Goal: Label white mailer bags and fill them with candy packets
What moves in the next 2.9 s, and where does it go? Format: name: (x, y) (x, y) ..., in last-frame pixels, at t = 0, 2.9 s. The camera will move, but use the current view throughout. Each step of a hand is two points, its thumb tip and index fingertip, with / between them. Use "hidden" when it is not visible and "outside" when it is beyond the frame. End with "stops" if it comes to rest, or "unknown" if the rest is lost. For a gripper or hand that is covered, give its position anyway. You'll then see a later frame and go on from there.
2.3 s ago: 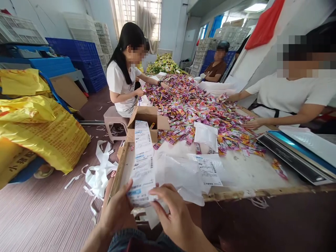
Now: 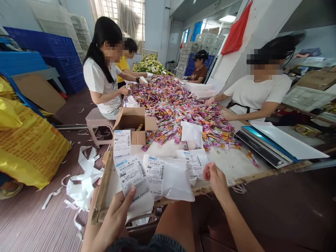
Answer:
strip of shipping labels: (129, 170) (138, 169)
white mailer bag: (171, 179) (180, 177)
left hand: (133, 188)/(137, 187) (145, 186)/(146, 185)
right hand: (208, 164)/(203, 173) (161, 157)/(165, 155)

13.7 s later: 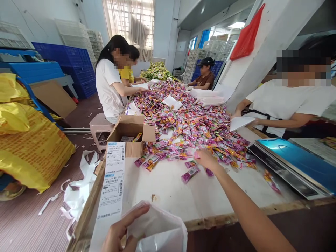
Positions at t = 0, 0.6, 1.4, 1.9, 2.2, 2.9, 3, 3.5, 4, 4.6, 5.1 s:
white padded mailer bag: hidden (158, 231) (160, 237) outside outside (161, 215) outside (163, 237) (160, 232) (158, 229) (164, 232)
handful of pink and orange candy packets: (196, 153) (195, 146) (160, 152) (158, 230) (156, 234) (153, 243) (152, 245) (159, 237) (156, 235) (156, 235) (159, 235)
handful of pink candy packets: hidden hidden hidden hidden hidden hidden hidden hidden (180, 155) (174, 157) (205, 162)
right hand: (196, 158)/(196, 156) (194, 150)/(192, 145) (163, 155)/(163, 152) (174, 232)/(160, 226) unknown

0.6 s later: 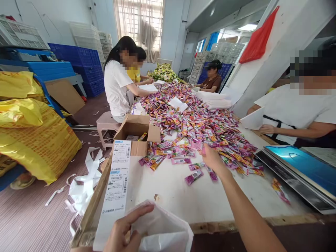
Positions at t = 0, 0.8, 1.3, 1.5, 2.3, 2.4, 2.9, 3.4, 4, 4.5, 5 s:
white padded mailer bag: (162, 230) (164, 235) outside outside (165, 214) (158, 251) (167, 236) (164, 230) (162, 227) (168, 231) (161, 251)
handful of pink and orange candy packets: (201, 148) (165, 153) (162, 229) (160, 232) (157, 241) (156, 243) (163, 235) (160, 234) (160, 233) (163, 234) (163, 241)
handful of pink candy packets: hidden hidden hidden hidden hidden hidden hidden (185, 157) (179, 158) (211, 166) (156, 227)
left hand: (138, 226)/(151, 208) (140, 236)/(154, 207) (151, 234)/(161, 203) (156, 240)/(169, 206) (153, 240)/(163, 204) (147, 236)/(157, 200) (147, 237)/(156, 200) (146, 233)/(154, 199) (142, 231)/(153, 199) (149, 232)/(157, 199) (157, 228)/(159, 198)
right hand: (200, 153)/(198, 147) (167, 155)/(168, 153) (178, 232)/(164, 225) unknown

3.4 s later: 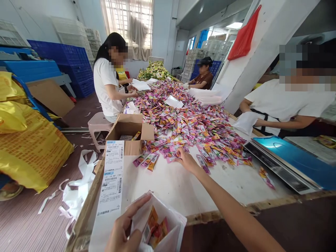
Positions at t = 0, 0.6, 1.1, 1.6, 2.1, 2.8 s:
white padded mailer bag: (159, 225) (157, 223) (162, 226) (156, 246) outside outside
handful of pink and orange candy packets: (155, 229) (155, 229) (158, 228) (158, 236) (157, 244) outside
handful of pink candy packets: (178, 153) (173, 155) (203, 159) (150, 223) (203, 236) outside
left hand: (141, 230)/(149, 197) (137, 228)/(147, 196) (144, 228)/(151, 196) (151, 224)/(153, 195) outside/(155, 222) outside/(146, 232)
right hand: (176, 160)/(178, 157) (174, 155)/(175, 155) (195, 156)/(195, 160) (149, 232)/(150, 221) (182, 233)/(181, 240) outside/(170, 248)

